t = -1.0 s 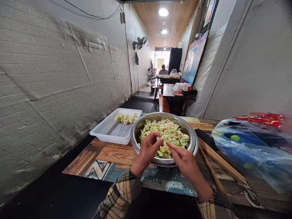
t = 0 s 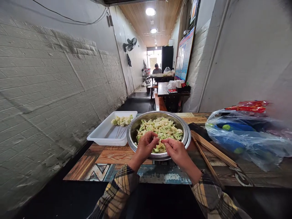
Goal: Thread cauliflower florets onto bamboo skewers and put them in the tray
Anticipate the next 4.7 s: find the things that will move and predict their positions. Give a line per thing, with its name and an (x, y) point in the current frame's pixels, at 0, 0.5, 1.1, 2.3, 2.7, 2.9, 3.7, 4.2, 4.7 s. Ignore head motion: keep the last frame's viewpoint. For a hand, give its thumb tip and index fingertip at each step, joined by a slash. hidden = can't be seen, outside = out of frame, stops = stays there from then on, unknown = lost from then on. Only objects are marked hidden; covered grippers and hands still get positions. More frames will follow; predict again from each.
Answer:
bamboo skewer: (164, 142) (163, 143) (161, 141) (171, 138) (178, 139) (178, 139) (169, 142) (166, 142) (166, 143)
small cauliflower floret: (156, 139) (155, 138) (154, 135) (166, 134) (173, 132) (172, 133) (164, 138) (161, 139) (161, 139)
left hand: (160, 138)/(157, 139) (159, 137)/(156, 136) (155, 128)/(154, 131) (167, 132)/(165, 136) (166, 135)/(163, 133) (164, 145)/(162, 141) (153, 132)/(153, 125) (156, 136)/(158, 131) (152, 132)/(149, 130)
right hand: (164, 142)/(161, 145) (163, 143)/(160, 145) (160, 139)/(158, 142) (168, 136)/(168, 143) (176, 132)/(174, 136) (176, 133)/(173, 137) (167, 139)/(167, 145) (164, 141)/(165, 147) (164, 141)/(164, 147)

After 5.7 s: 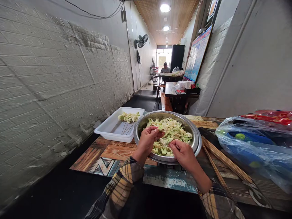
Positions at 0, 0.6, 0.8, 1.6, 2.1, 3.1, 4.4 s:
bamboo skewer: (172, 145) (172, 146) (172, 146) (173, 146) (173, 145) (178, 143) (185, 142)
small cauliflower floret: (167, 141) (166, 142) (166, 142) (166, 143) (168, 140) (174, 139) (180, 137)
cauliflower floret: (158, 132) (159, 134) (160, 134) (161, 137) (166, 136) (173, 135) (179, 133)
left hand: (161, 129)/(157, 129) (160, 131)/(159, 131) (161, 132)/(159, 132) (164, 134)/(161, 137) (165, 131)/(167, 136) (163, 129)/(166, 131) (169, 137)/(170, 138)
right hand: (170, 144)/(171, 151) (171, 145)/(172, 152) (171, 145)/(172, 152) (172, 145)/(173, 152) (172, 143)/(172, 150) (177, 140)/(174, 144) (185, 138)/(180, 140)

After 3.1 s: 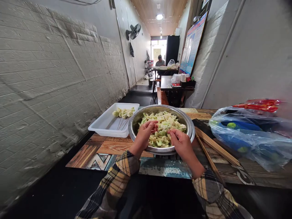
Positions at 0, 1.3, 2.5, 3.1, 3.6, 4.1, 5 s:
bamboo skewer: (172, 134) (178, 133) (172, 134) (167, 138) stops
small cauliflower floret: (168, 131) (174, 129) (167, 130) (161, 133) stops
cauliflower floret: (166, 127) (172, 125) (165, 127) (159, 130) stops
left hand: (156, 122)/(159, 123) (163, 129)/(164, 130) (156, 123)/(155, 120) (153, 121)/(154, 118) (152, 121)/(153, 117) (155, 123)/(156, 119) (154, 121)/(154, 127)
right hand: (171, 132)/(168, 135) (178, 129)/(173, 131) (172, 133)/(169, 138) (167, 136)/(167, 144) (167, 136)/(165, 142) stops

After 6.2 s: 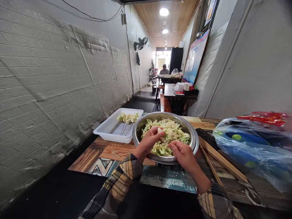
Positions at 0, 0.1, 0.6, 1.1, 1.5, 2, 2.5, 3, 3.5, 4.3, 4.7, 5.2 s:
bamboo skewer: (171, 145) (171, 145) (172, 145) (173, 144) (178, 142) (184, 139) (185, 140) (183, 141) (183, 141) (184, 140) (182, 141) (178, 142)
small cauliflower floret: (167, 141) (168, 140) (169, 139) (171, 138) (176, 137) (182, 132) (183, 133) (181, 134) (180, 134) (182, 134) (179, 135) (174, 136)
cauliflower floret: (165, 137) (166, 137) (168, 136) (170, 134) (174, 133) (180, 128) (181, 129) (179, 129) (178, 129) (181, 130) (177, 131) (172, 133)
cauliflower floret: (161, 131) (162, 130) (164, 131) (166, 131) (172, 129) (179, 123) (179, 125) (178, 125) (177, 125) (179, 127) (174, 127) (170, 130)
green-stemmed cauliflower floret: hidden hidden hidden hidden hidden hidden hidden hidden hidden (164, 137) (159, 129) (159, 128)
left hand: (166, 132)/(165, 132) (166, 131)/(165, 132) (165, 131)/(163, 133) (170, 133)/(166, 136) (159, 124)/(159, 126) (166, 136)/(167, 138) (168, 146)/(170, 147) (168, 134)/(167, 132) (165, 142)/(169, 140) (167, 138)/(168, 140) (161, 128)/(163, 129) (161, 131)/(161, 131)
right hand: (172, 144)/(169, 149) (171, 144)/(169, 149) (173, 144)/(170, 148) (174, 143)/(172, 150) (178, 139)/(175, 144) (185, 137)/(181, 140) (186, 137)/(181, 142) (185, 138)/(181, 142) (184, 138)/(180, 142) (184, 138)/(180, 142) (183, 138)/(179, 142) (178, 140)/(174, 144)

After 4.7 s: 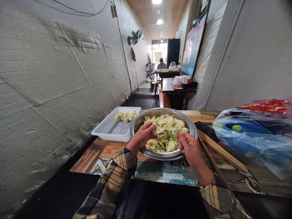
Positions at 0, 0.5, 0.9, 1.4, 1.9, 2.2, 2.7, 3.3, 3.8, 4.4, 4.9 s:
bamboo skewer: (178, 137) (175, 138) (173, 138) (173, 139) (171, 138) (170, 139) stops
small cauliflower floret: (175, 131) (171, 133) (170, 133) (170, 133) (168, 133) (167, 134) stops
cauliflower floret: (173, 127) (169, 129) (168, 129) (167, 129) (166, 130) (165, 131) stops
cauliflower floret: (171, 123) (166, 126) (166, 126) (165, 127) (164, 127) stops
green-stemmed cauliflower floret: (155, 127) (155, 125) (158, 118) (156, 123) (158, 120) (157, 120) (157, 120) (159, 122) (159, 125) (158, 126) (158, 128)
left hand: (156, 126)/(159, 125) (157, 128)/(157, 128) (159, 120)/(160, 118) (159, 124)/(156, 124) (159, 123)/(158, 121) (156, 122)/(156, 120) (155, 122)/(155, 120) (158, 124)/(158, 124) (159, 125)/(159, 127) (157, 127)/(157, 127) (158, 130)/(157, 131)
right hand: (179, 134)/(176, 138) (175, 136)/(172, 140) (173, 137)/(170, 144) (172, 137)/(169, 144) (170, 137)/(168, 144) (169, 139)/(167, 145) (169, 139)/(166, 144) (170, 139)/(168, 145) stops

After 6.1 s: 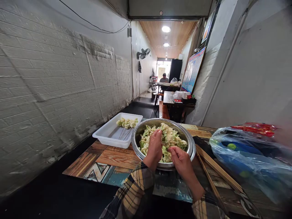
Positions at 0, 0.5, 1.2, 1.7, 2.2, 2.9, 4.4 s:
left hand: (163, 131)/(163, 132) (168, 132)/(166, 134) (165, 130)/(167, 131) (156, 129)/(161, 131) (158, 131)/(161, 131) (161, 130)/(163, 132) (155, 129)/(162, 131)

